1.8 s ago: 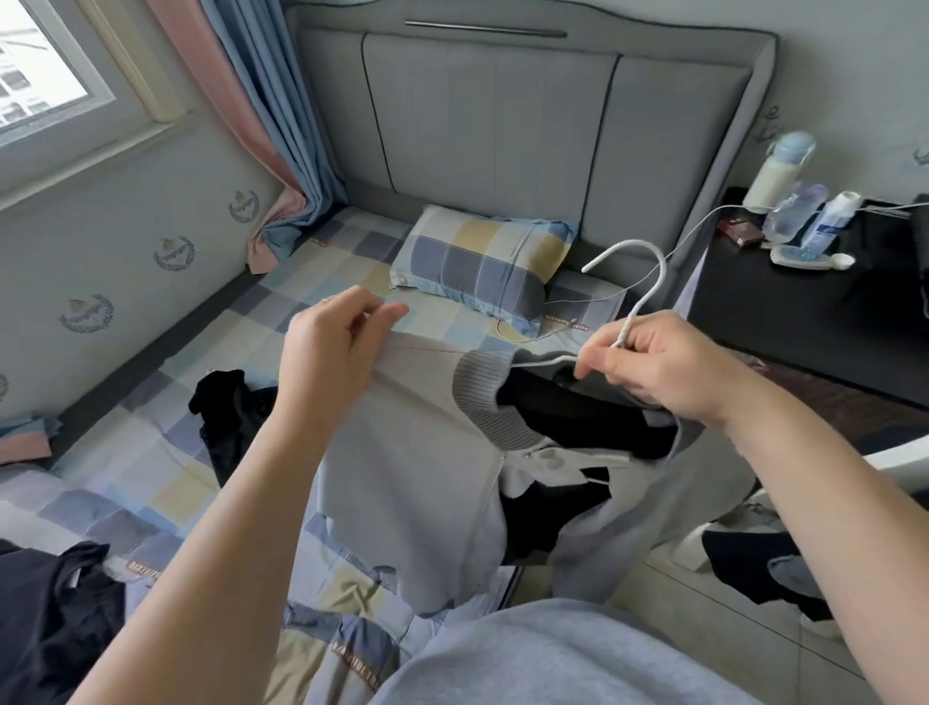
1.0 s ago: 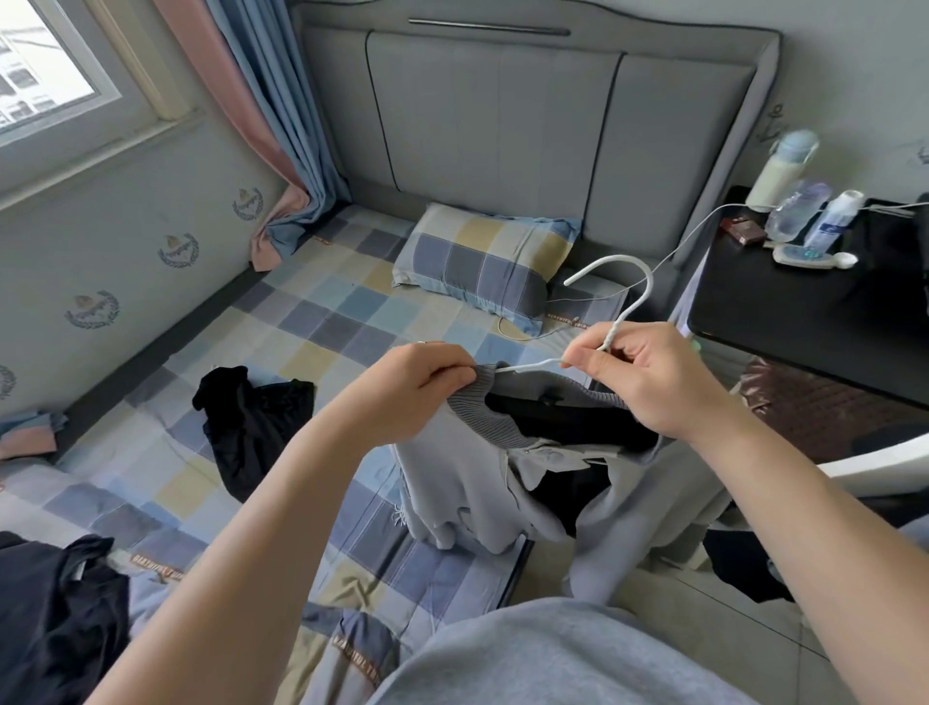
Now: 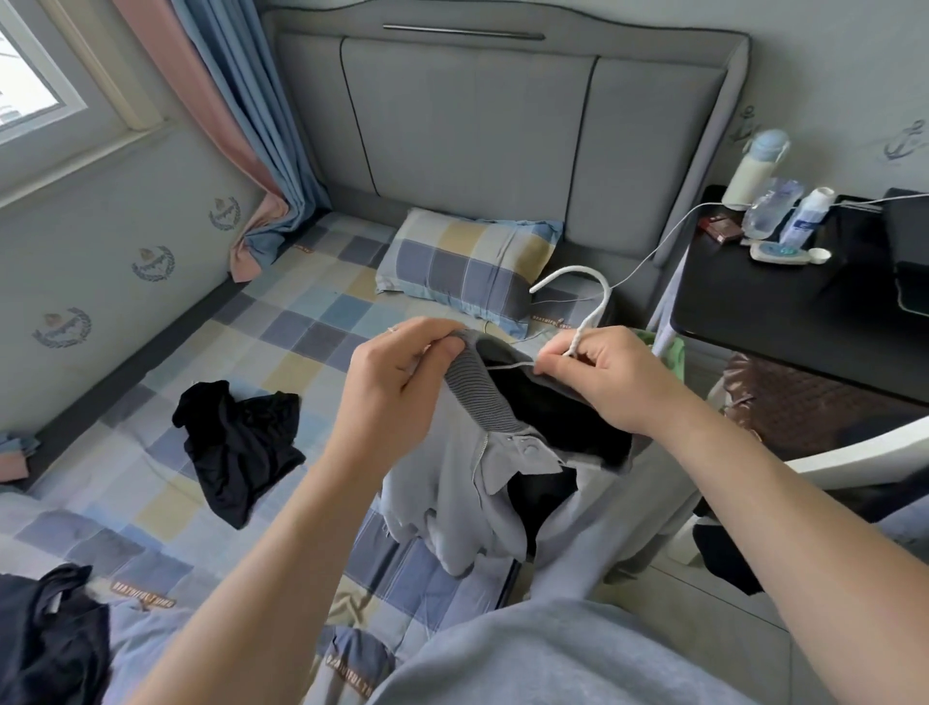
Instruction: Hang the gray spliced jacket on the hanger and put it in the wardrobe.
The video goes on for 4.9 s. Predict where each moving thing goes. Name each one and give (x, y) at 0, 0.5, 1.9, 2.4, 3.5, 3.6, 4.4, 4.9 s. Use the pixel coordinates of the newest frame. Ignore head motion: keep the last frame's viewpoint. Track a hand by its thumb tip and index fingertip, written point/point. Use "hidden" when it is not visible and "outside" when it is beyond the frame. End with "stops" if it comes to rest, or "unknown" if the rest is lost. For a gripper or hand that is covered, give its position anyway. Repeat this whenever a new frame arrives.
gray spliced jacket: (501, 472) (492, 440) (506, 418) (724, 483) outside outside hidden hidden
white wire hanger: (572, 349) (524, 311) (541, 288) (813, 314) outside hidden hidden hidden
left hand: (446, 337)/(463, 333) (411, 336)/(419, 326) (437, 319)/(461, 288) (663, 329)/(716, 321) outside outside unknown
right hand: (538, 358)/(536, 378) (547, 366)/(544, 333) (665, 344)/(648, 351) outside unknown

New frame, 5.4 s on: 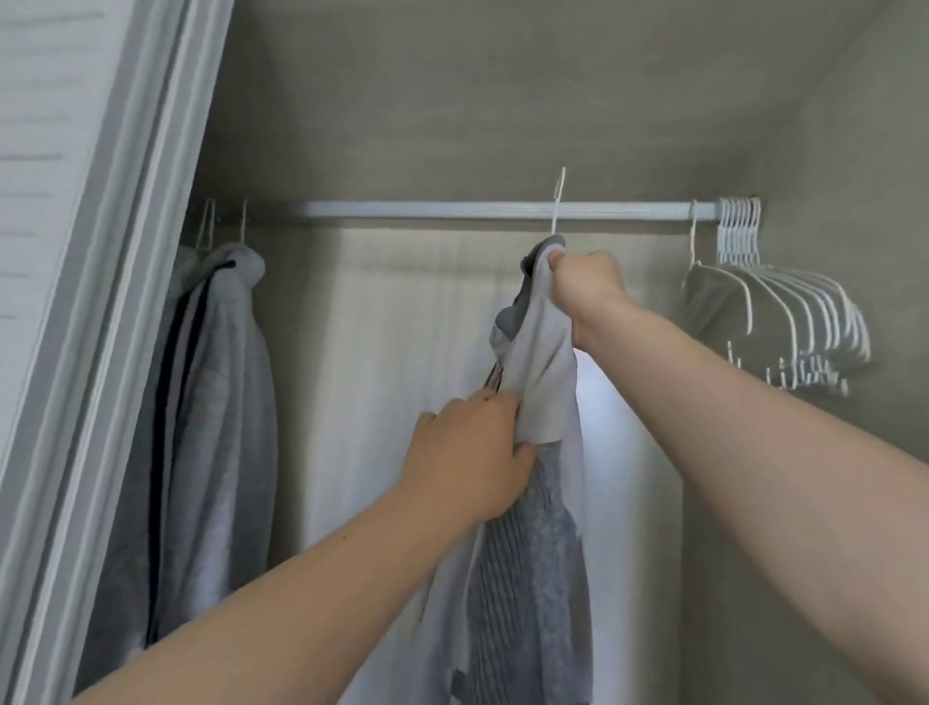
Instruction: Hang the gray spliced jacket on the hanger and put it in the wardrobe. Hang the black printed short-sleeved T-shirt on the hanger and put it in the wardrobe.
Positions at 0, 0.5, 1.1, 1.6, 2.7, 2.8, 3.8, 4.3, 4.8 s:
gray spliced jacket: (530, 487) (560, 406) (552, 459) (443, 473) (259, 470) (267, 477) hidden hidden hidden
white wire hanger: (555, 230) (564, 221) (553, 244) (446, 245) (286, 248) (297, 248) hidden hidden hidden
left hand: (536, 432)/(512, 432) (534, 378)/(525, 386) (572, 488)/(510, 476) (408, 469)/(390, 470) (191, 445)/(186, 455) (188, 438)/(171, 449) unknown
right hand: (555, 254)/(552, 272) (567, 247)/(572, 257) (539, 313)/(550, 279) (458, 305)/(460, 299) (259, 295)/(267, 278) (260, 286)/(274, 248) unknown

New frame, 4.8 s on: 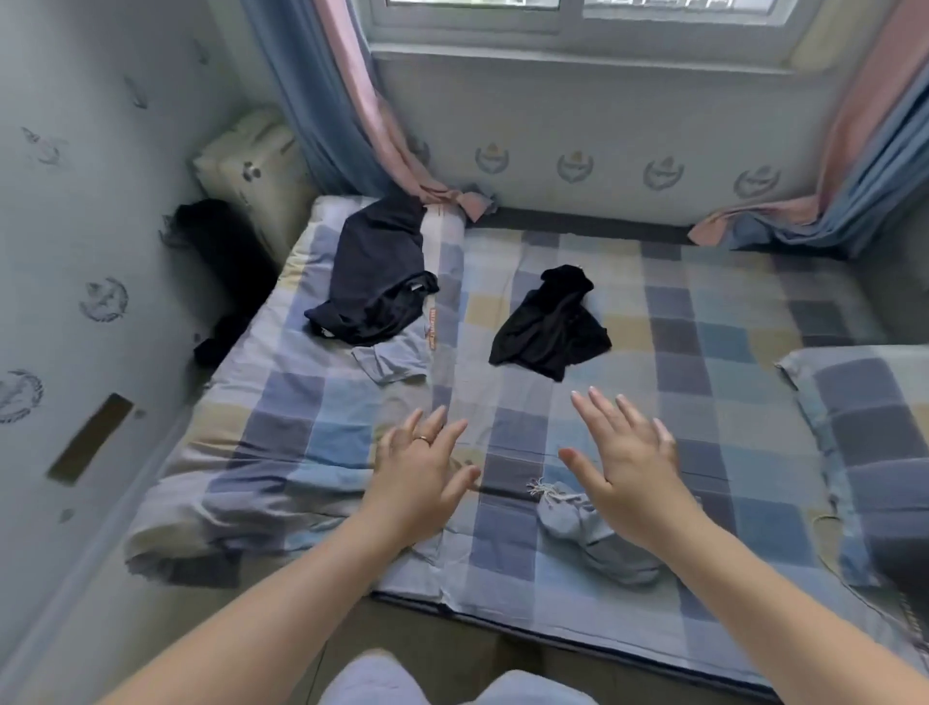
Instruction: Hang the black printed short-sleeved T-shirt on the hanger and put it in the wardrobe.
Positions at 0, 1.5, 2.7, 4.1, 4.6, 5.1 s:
black printed T-shirt: (374, 276) (379, 303) (293, 395) (308, 396) (288, 409) (386, 389)
left hand: (473, 461)/(462, 414) (324, 346)/(327, 341) (244, 526)/(247, 526) (274, 401)/(285, 397) (253, 345)/(257, 358) (356, 348)/(359, 328)
right hand: (566, 442)/(575, 388) (358, 342)/(361, 345) (295, 502)/(297, 507) (353, 388)/(355, 386) (337, 434)/(340, 434) (424, 370)/(441, 308)

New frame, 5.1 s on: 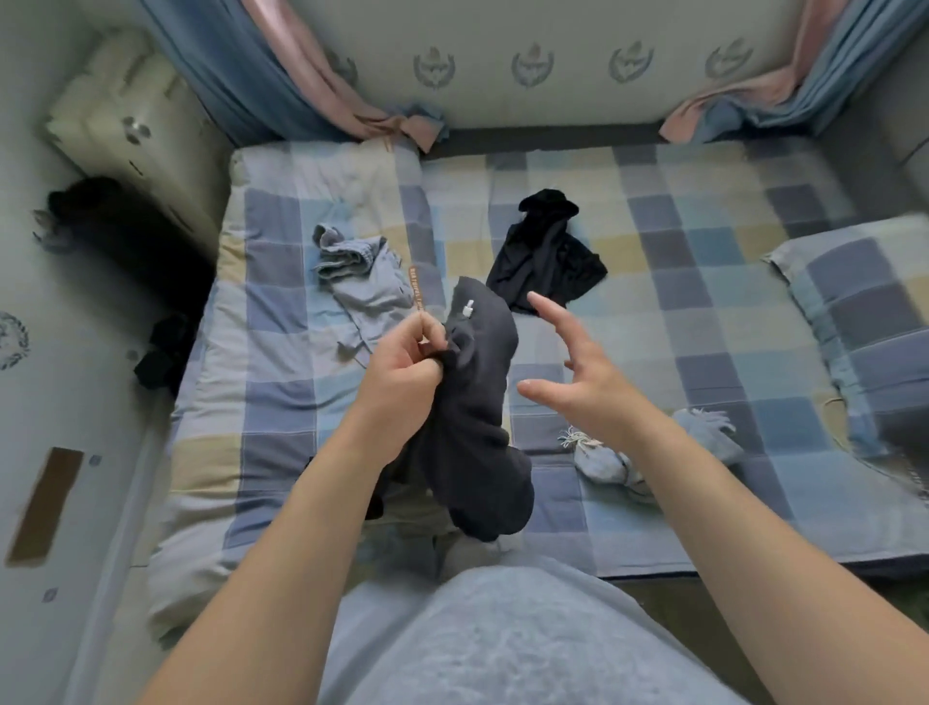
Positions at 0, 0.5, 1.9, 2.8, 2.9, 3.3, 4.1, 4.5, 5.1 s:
black printed T-shirt: (467, 414) (544, 385) (597, 415) (532, 435) (532, 432) (575, 451) (562, 453) (549, 434) (662, 410)
left hand: (431, 379)/(438, 357) (465, 284)/(510, 258) (540, 279)/(569, 294) (472, 244)/(506, 260) (459, 255)/(491, 264) (609, 408)/(583, 374) (581, 307)/(607, 333) (465, 264)/(482, 273) (653, 449)/(645, 414)
right hand: (518, 386)/(523, 300) (590, 353)/(624, 358) (728, 270)/(722, 247) (649, 393)/(644, 405) (667, 402)/(661, 412) (636, 353)/(615, 344) (565, 445)/(562, 435) (615, 383)/(627, 423) (735, 222)/(678, 238)

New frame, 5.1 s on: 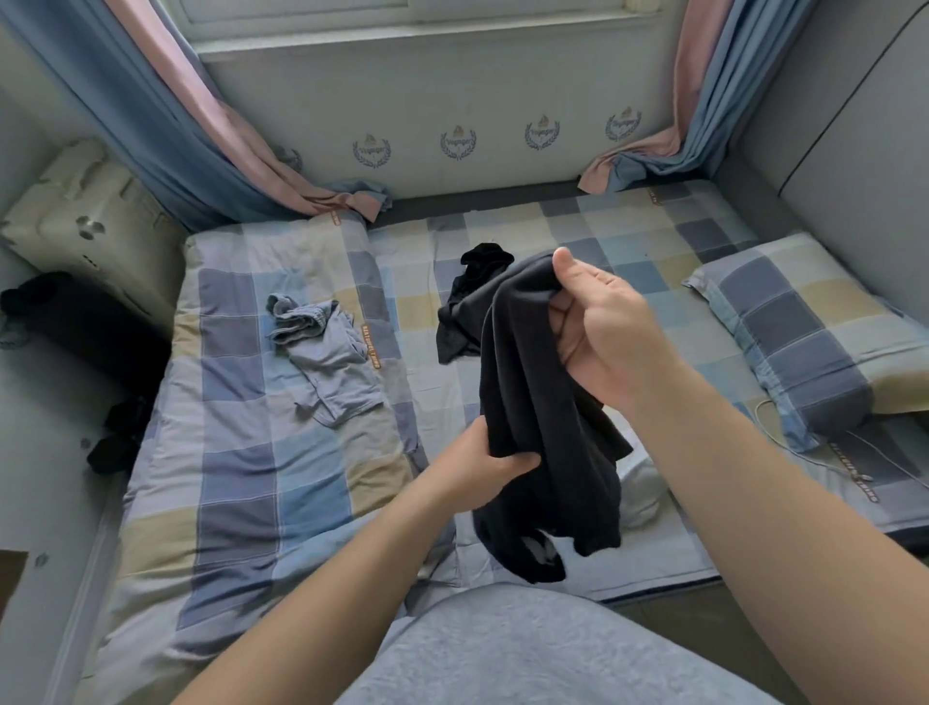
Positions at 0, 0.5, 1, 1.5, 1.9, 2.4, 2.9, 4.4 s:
black printed T-shirt: (540, 414) (457, 471) (444, 446) (496, 469) (548, 473) (445, 447) (442, 454) (542, 457)
left hand: (545, 452)/(536, 423) (421, 373)/(443, 375) (401, 348)/(419, 366) (458, 394)/(447, 393) (509, 415)/(507, 428) (434, 334)/(454, 345) (388, 332)/(402, 341) (479, 424)/(485, 438)
right hand: (557, 256)/(523, 272) (504, 394)/(516, 364) (508, 476)/(500, 479) (539, 368)/(529, 378) (534, 326)/(525, 328) (478, 485)/(504, 438) (488, 472)/(488, 480) (633, 317)/(618, 323)

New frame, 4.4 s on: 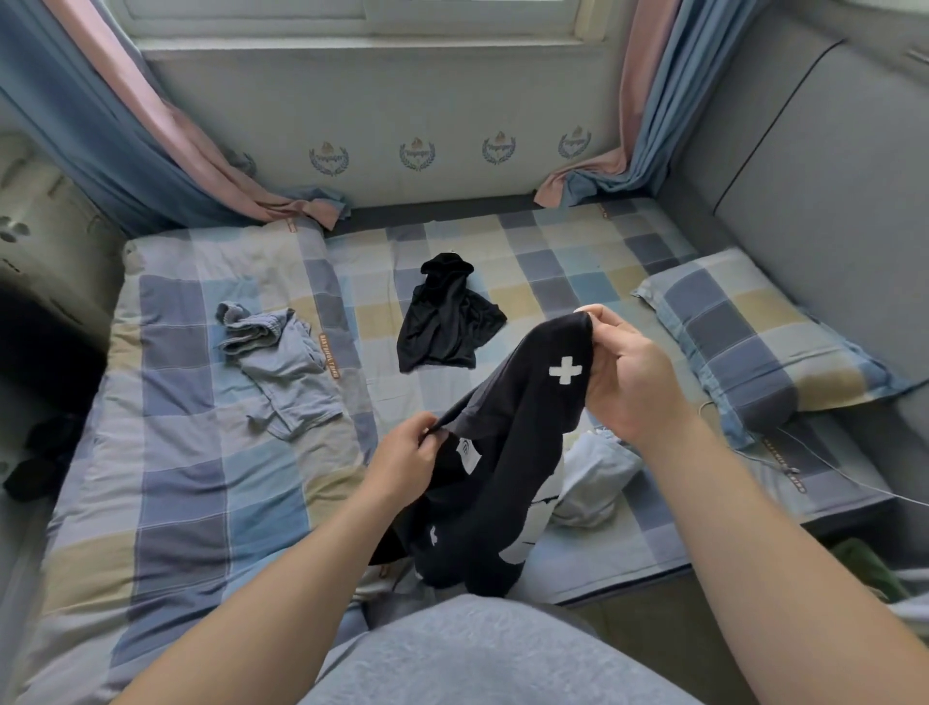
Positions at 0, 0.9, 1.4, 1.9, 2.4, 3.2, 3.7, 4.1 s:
black printed T-shirt: (501, 458) (412, 510) (430, 479) (459, 454) (431, 464) (567, 643) outside hidden
left hand: (440, 429)/(445, 443) (429, 406)/(444, 416) (398, 423)/(397, 386) (356, 439)/(360, 390) (332, 416)/(360, 394) (531, 461)/(517, 468) outside unknown
right hand: (583, 321)/(569, 326) (458, 426)/(447, 403) (461, 382)/(480, 372) (513, 363)/(541, 363) (569, 376)/(572, 377) outside unknown

